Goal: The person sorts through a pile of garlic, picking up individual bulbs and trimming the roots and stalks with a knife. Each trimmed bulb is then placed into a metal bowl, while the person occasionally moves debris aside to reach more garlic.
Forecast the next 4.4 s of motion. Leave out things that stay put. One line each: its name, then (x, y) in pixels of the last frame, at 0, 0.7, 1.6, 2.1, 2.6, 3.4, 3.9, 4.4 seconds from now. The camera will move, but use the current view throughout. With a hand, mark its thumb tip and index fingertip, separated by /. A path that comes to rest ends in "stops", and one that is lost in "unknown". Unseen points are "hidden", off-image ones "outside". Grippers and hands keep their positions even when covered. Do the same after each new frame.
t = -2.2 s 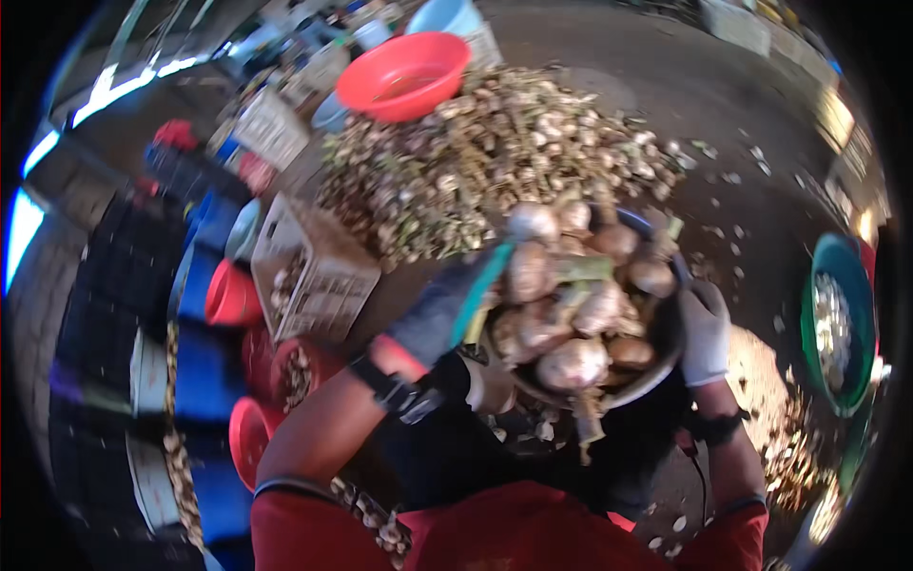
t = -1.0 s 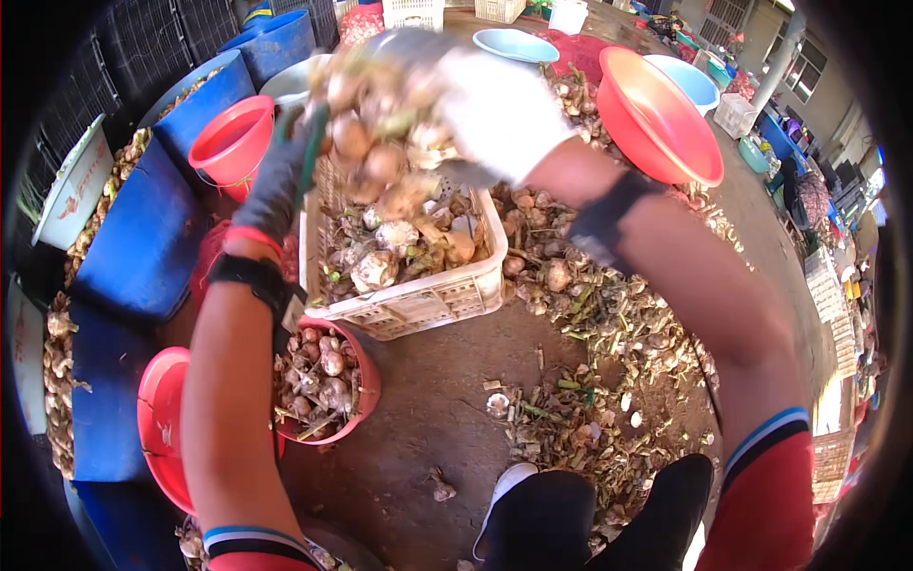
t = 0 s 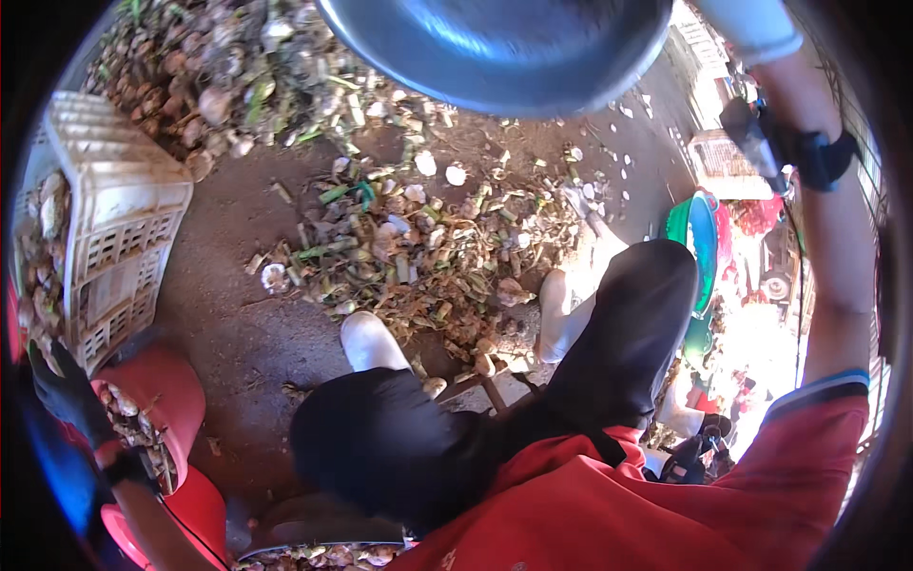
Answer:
metal bowl: (496, 29) (462, 182) (462, 182) (462, 182) (462, 182) (491, 149) outside outside
trimmed garlic bulb: (485, 364) (485, 364) (449, 346) (502, 256) (503, 214) (502, 141) (454, 9) (463, 17)
trimmed garlic bulb: (434, 387) (434, 387) (434, 387) (434, 387) (434, 387) (434, 387) (319, 84) (328, 79)
left hand: (53, 336)/(34, 329) (409, 340)/(401, 320) (444, 394)/(439, 378) (517, 278)/(514, 273) (525, 210)/(523, 210) (628, 132)/(622, 137) (442, 93)/(386, 83) (284, 95)/(277, 55)
right hand: outside (501, 276)/(498, 271) (437, 361)/(444, 355) (475, 273)/(469, 267) (477, 203)/(486, 198) (516, 192)/(509, 189) (719, 259)/(706, 246) (707, 250)/(692, 242)

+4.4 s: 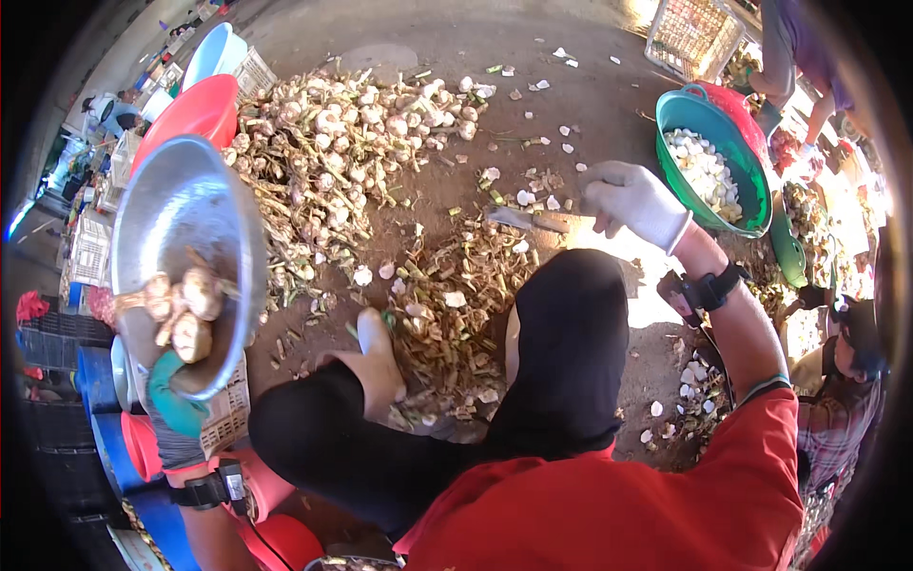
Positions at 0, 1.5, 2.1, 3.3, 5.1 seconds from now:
metal bowl: (185, 267) (422, 328) stops
broad-bladed knife: (519, 220) (514, 224) (495, 210) (462, 145) (454, 179)
trimmed garlic bulb: (201, 291) (448, 310) stops
trimmed garlic bulb: (191, 337) (440, 325) stops
left hand: (173, 359)/(176, 344) (384, 163)/(380, 137) (404, 169)/(397, 160) (410, 204)/(409, 176) (396, 198)/(394, 182)
right hand: (590, 189)/(581, 190) (547, 244)/(550, 231) (517, 243)/(524, 232) (461, 169)/(474, 179) (482, 211)/(480, 210)

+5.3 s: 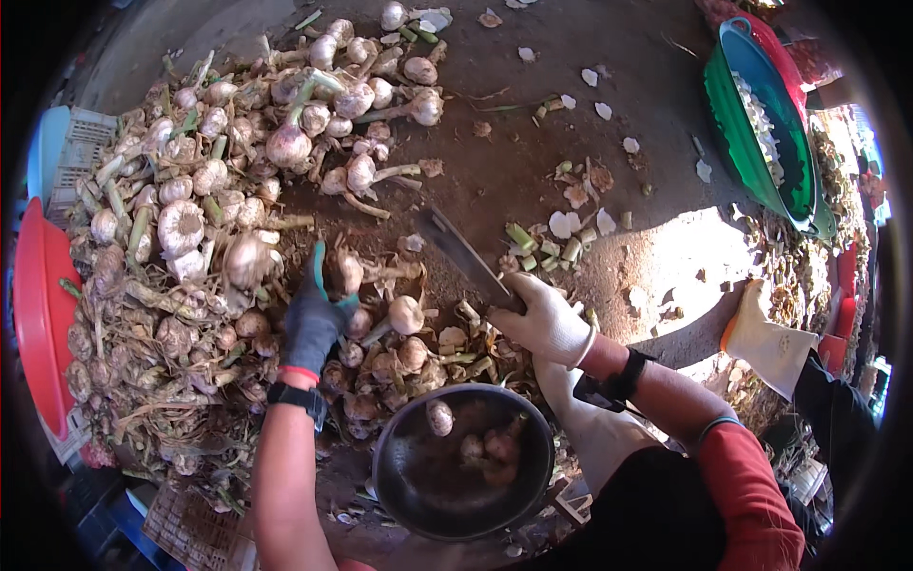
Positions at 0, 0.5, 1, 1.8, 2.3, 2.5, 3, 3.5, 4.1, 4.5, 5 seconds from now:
broad-bladed knife: (465, 257) (453, 318) (424, 365) (455, 279) (424, 410) (432, 400) (465, 290) (452, 314) (423, 374) (432, 386) (445, 386)
large garlic bulb: (347, 271) (351, 317) (429, 393) (444, 369) (404, 369) (402, 365) (436, 451) (504, 445) stops
garlic bulb with green stalk: (407, 314) (407, 314) (407, 314) (407, 314) (407, 314) (407, 314) (407, 314) (398, 305) (416, 347) (423, 375) (329, 347)
left hand: (353, 297)/(319, 244) (384, 326)/(356, 299) (450, 407)/(440, 379) (478, 399)/(434, 344) (429, 406)/(407, 371) (434, 411)/(413, 382) (460, 496)/(440, 435) (414, 320)/(383, 289) (448, 382)/(403, 327) (461, 407)/(442, 396) (352, 339)/(323, 315)
right hand: (497, 315)/(498, 290) (472, 352)/(479, 323) (471, 379)/(482, 359) (465, 334)/(457, 342) (479, 415)/(491, 386) (483, 401)/(489, 376) (484, 330)/(496, 311) (487, 334)/(496, 323) (476, 376)/(483, 357) (475, 378)/(483, 355) (473, 398)/(483, 382)

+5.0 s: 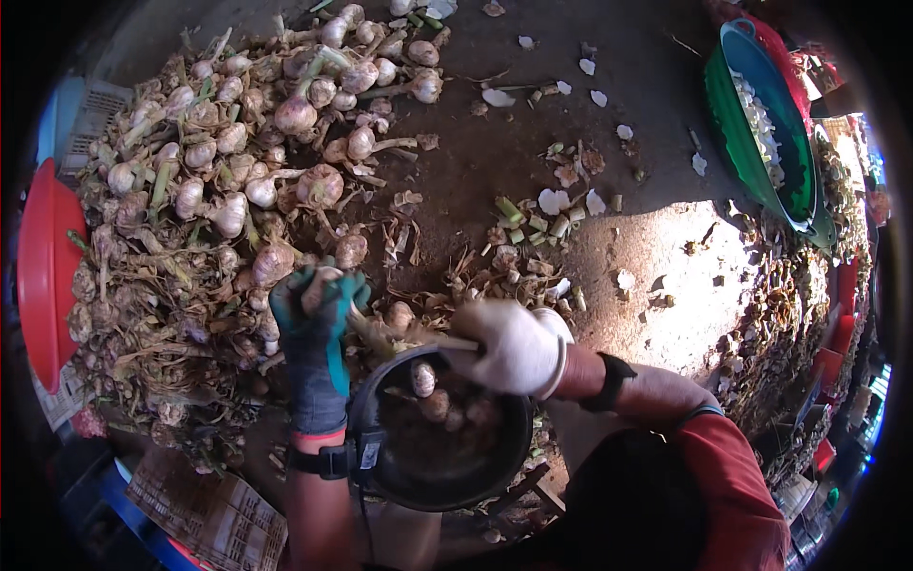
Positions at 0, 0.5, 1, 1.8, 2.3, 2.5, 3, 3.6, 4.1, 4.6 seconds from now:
broad-bladed knife: (428, 338) (447, 299) (453, 264) (401, 344) (467, 273) (437, 304) (408, 324) (442, 281) (445, 292) (463, 292)
garlic bulb with green stalk: (322, 290) (417, 414) stops
purplish garlic bulb: (351, 250) (351, 250) (353, 250) (394, 314) (420, 341) (362, 300) (389, 345) hidden hidden hidden
brownish garlic bulb: (399, 315) (399, 315) (399, 315) (399, 315) (399, 315) (399, 315) (402, 312) (404, 310) (379, 296) (377, 331)
left hand: (345, 285)/(321, 264) (446, 432)/(448, 387) (342, 270)/(340, 228) (411, 360)/(384, 308) (450, 383)/(417, 296) (383, 313)/(347, 259) (413, 356)/(402, 332) (398, 315)/(398, 305) (399, 308)/(388, 279) (399, 338)/(383, 313)
right hand: (454, 351)/(465, 338) (467, 322)/(479, 314) (473, 295)/(485, 296) (452, 350)/(460, 331) (487, 297)/(499, 291) (453, 321)/(471, 313) (451, 331)/(462, 317) (459, 305)/(475, 305) (467, 313)/(483, 306) (490, 312)/(500, 308)

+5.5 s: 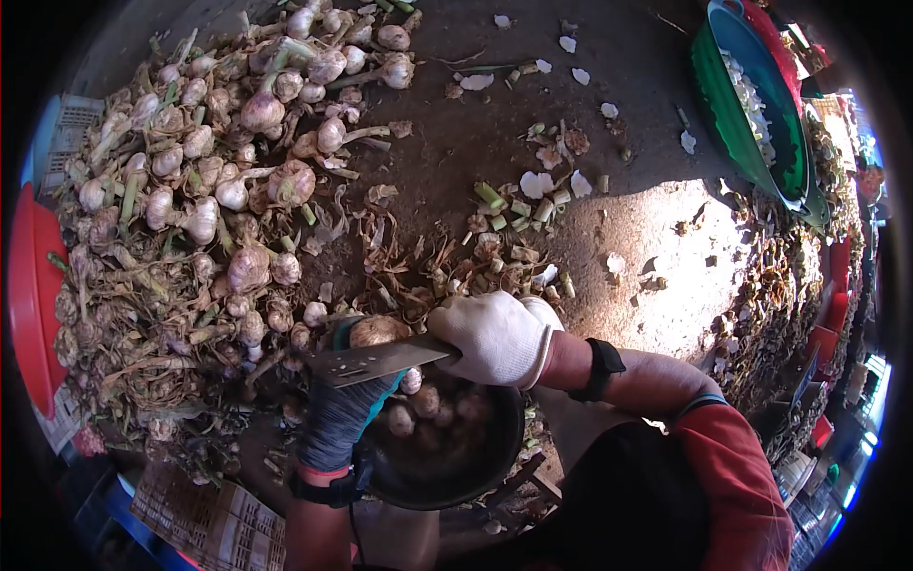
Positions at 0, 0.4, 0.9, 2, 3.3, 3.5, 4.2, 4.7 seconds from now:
broad-bladed knife: (382, 361) (384, 398) (414, 281) (415, 287) (453, 264) (474, 213) (427, 213) (397, 322)
brownish garlic bulb: (379, 335) (369, 383) (427, 395) (427, 395) hidden hidden hidden hidden
small garlic bulb with thin stalk: (315, 313) (315, 313) (315, 313) (315, 313) (350, 280) (329, 321) hidden hidden
left hand: (390, 362)/(376, 333) (396, 415)/(407, 398) (303, 334)/(306, 314) (299, 292)/(299, 244) (365, 278)/(345, 279) (331, 329)/(321, 328) outside (327, 382)/(313, 360)
right hand: (438, 358)/(445, 337) (430, 377)/(427, 353) (432, 300)/(453, 300) (438, 306)/(452, 303) (464, 299)/(474, 297) (481, 258)/(489, 272) (449, 256)/(464, 266) (406, 377)/(421, 371)

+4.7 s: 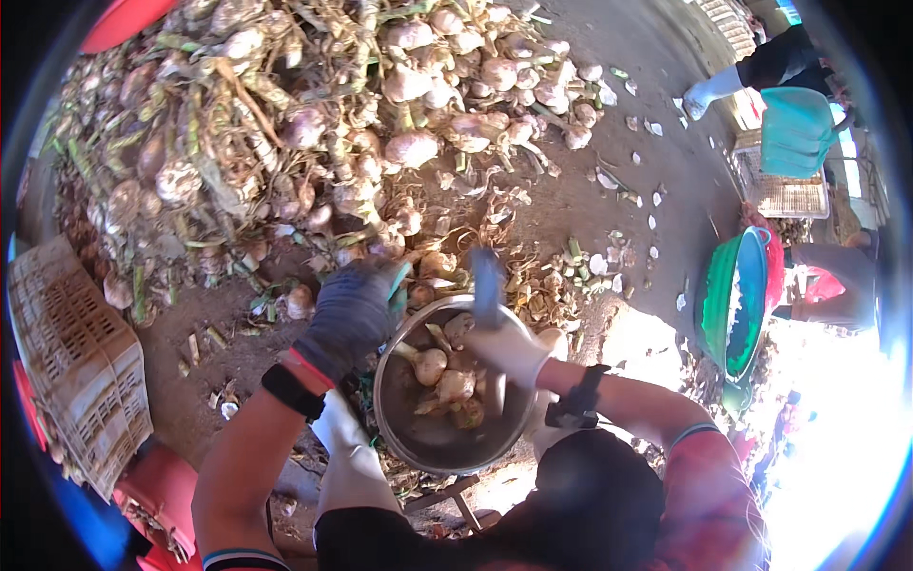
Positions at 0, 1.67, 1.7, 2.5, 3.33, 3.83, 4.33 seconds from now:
broad-bladed knife: (486, 285) (444, 289) (442, 291) (526, 217) (441, 286) (505, 246) (488, 257)
pale garlic bulb: hidden (464, 264) (463, 264) (545, 350) stops
garlic bulb with stalk: hidden (427, 213) (427, 213) (424, 210) (468, 244) (526, 270) (462, 227)
left hand: (401, 292)/(403, 265) (455, 305)/(439, 262) (449, 308)/(435, 261) (399, 239)/(410, 210) (446, 300)/(441, 255) (512, 332)/(499, 283) (435, 246)/(429, 227)
right hand: (466, 331)/(468, 337) (487, 305)/(495, 299) (487, 310)/(493, 301) (524, 252)/(533, 264) (484, 300)/(492, 282) (510, 268)/(517, 271) (499, 282)/(510, 287)

